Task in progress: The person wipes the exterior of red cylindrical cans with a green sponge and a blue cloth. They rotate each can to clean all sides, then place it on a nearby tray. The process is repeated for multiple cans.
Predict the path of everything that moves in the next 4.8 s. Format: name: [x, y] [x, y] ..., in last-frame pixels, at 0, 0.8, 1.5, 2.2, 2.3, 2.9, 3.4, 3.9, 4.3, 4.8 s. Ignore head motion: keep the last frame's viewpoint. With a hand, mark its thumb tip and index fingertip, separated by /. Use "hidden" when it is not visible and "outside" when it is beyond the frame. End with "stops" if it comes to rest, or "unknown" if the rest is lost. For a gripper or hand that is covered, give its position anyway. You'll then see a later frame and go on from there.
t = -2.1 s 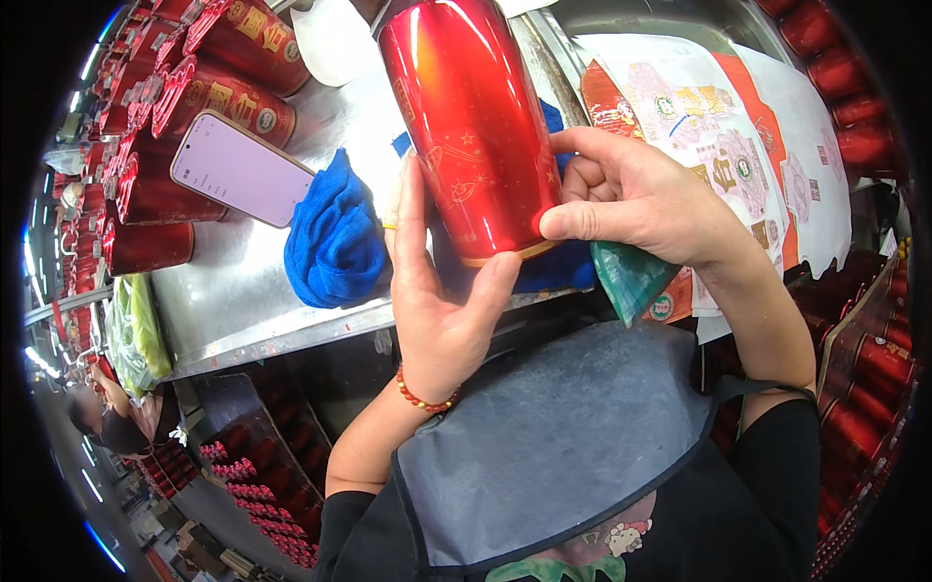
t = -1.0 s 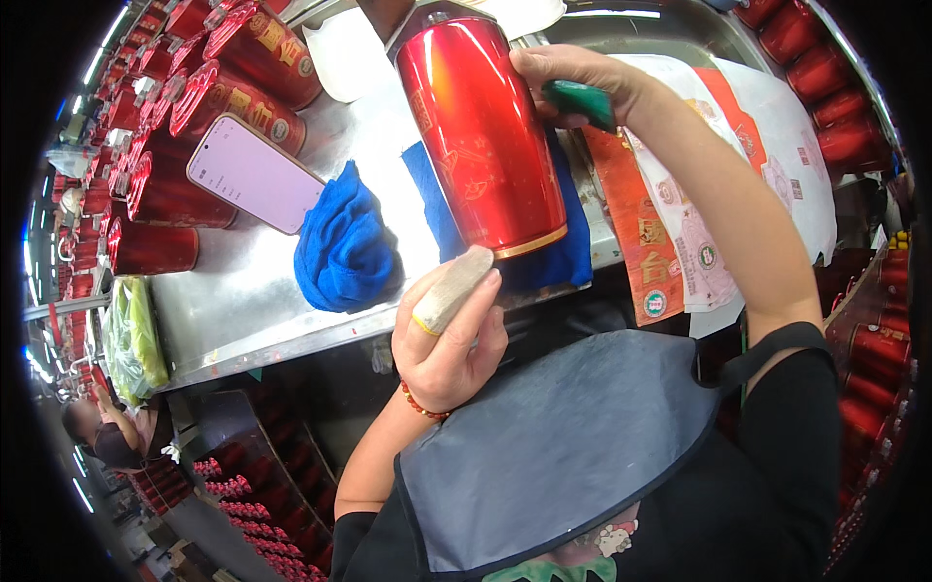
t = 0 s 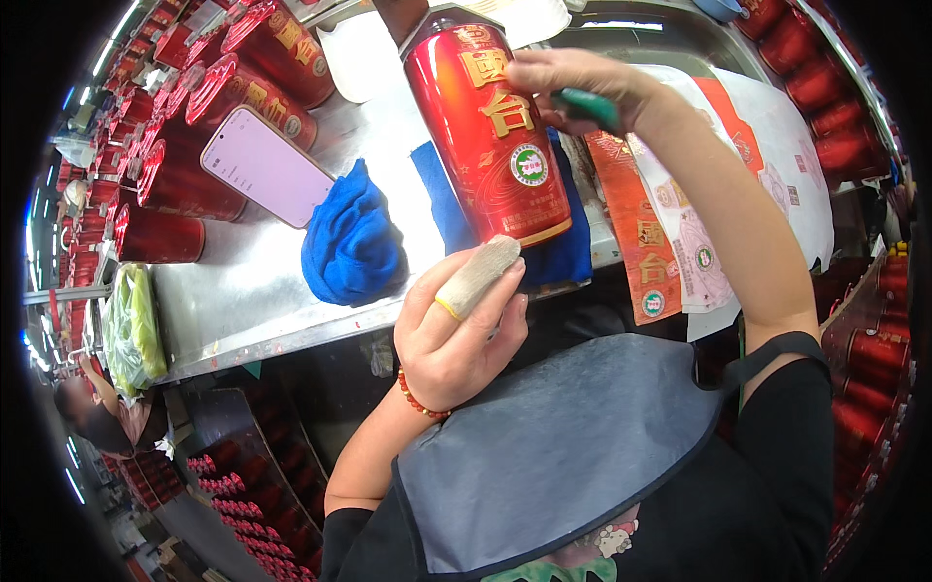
flat green scraper: [587, 106] [576, 112] [579, 128] [567, 122] [561, 128] [573, 125] [573, 127] [575, 124] stops
left hand: [504, 294]/[519, 265] [502, 295]/[520, 264] [496, 294]/[510, 265] [524, 292]/[531, 263] [534, 291]/[542, 262] [514, 254]/[438, 180] [520, 255]/[441, 178] [486, 250]/[444, 192] [491, 248]/[453, 192] [526, 294]/[546, 269]
right hand: [490, 72]/[491, 85] [463, 98]/[484, 72] [490, 97]/[485, 95] [462, 94]/[459, 87] [450, 108]/[464, 89] [471, 97]/[472, 91] [473, 100]/[473, 89] [478, 91]/[479, 90] [486, 90]/[489, 88] [475, 91]/[483, 93]

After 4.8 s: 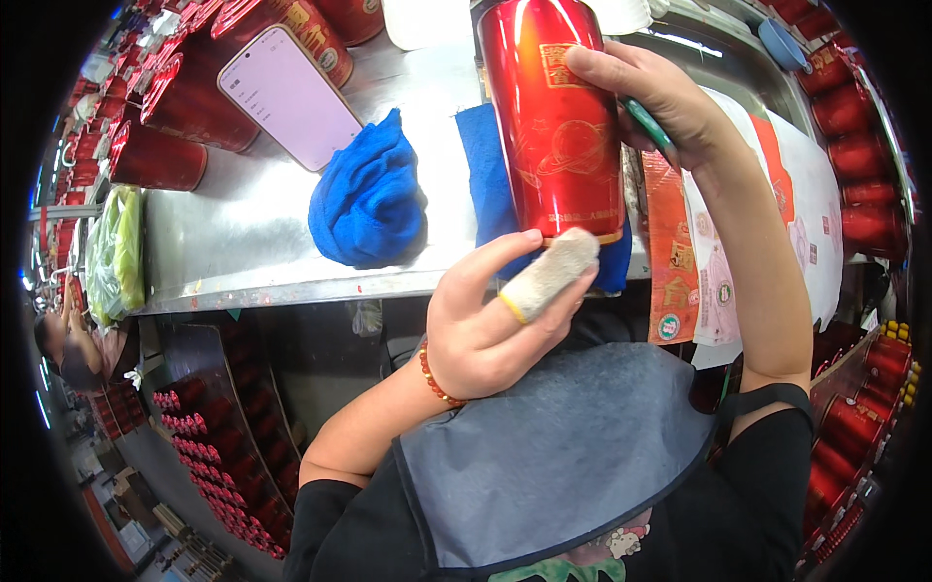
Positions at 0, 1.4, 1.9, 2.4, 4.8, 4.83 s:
flat green scraper: [651, 129] [635, 138] [635, 140] [627, 141] stops
left hand: [552, 290]/[583, 271] [560, 291]/[589, 262] [548, 237]/[490, 135] [564, 234]/[497, 133] [564, 232]/[504, 141] [560, 227]/[502, 140]
right hand: [563, 65]/[551, 70] [545, 84]/[536, 65] [550, 84]/[531, 62] stops

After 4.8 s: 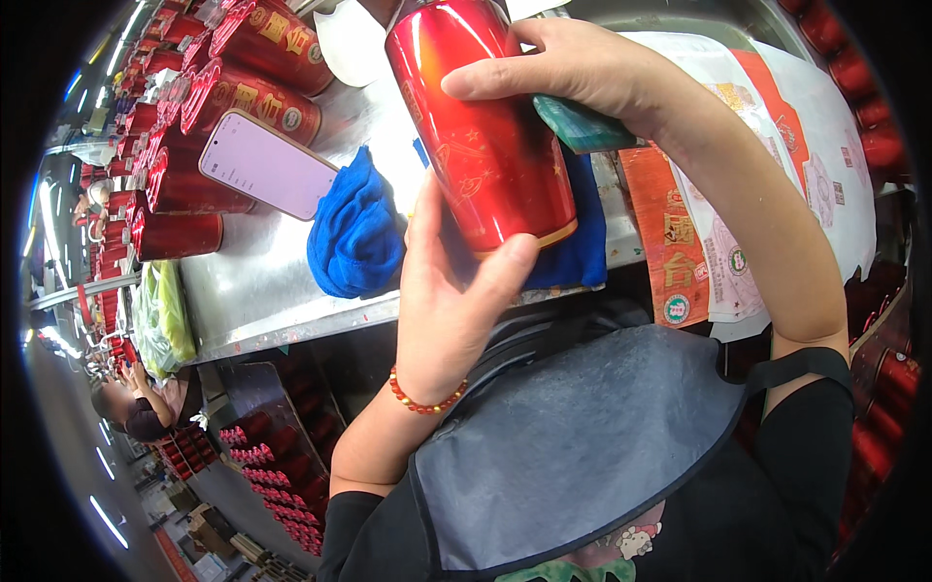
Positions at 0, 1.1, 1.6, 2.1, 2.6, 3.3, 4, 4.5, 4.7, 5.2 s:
flat green scraper: [580, 125] [598, 96] [601, 91] [591, 96] [581, 114] [641, 281] [653, 259] [672, 266] [657, 281] [680, 279]
left hand: [518, 232]/[454, 156] [513, 298]/[531, 273] [520, 301]/[523, 269] [524, 298]/[533, 267] [511, 297]/[519, 267] [511, 237]/[428, 152] [516, 233]/[426, 150] [524, 252]/[435, 157] [517, 244]/[436, 153] [544, 245]/[432, 147]
right hand: [445, 102]/[463, 72] [478, 52]/[494, 77] [471, 53]/[490, 59] [453, 71]/[477, 59] [449, 84]/[485, 66] [548, 230]/[552, 136] [557, 184]/[553, 136] [580, 192]/[562, 151] [573, 212]/[554, 157] [605, 203]/[582, 145]

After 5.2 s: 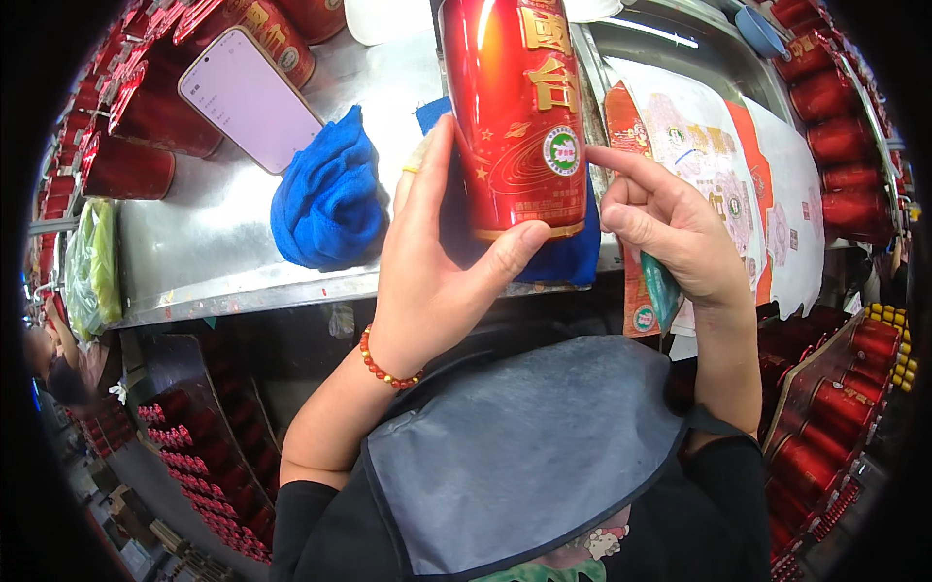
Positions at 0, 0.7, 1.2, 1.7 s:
left hand: [540, 239]/[446, 119] [518, 233]/[447, 127] [520, 233]/[451, 113] [541, 235]/[457, 124]

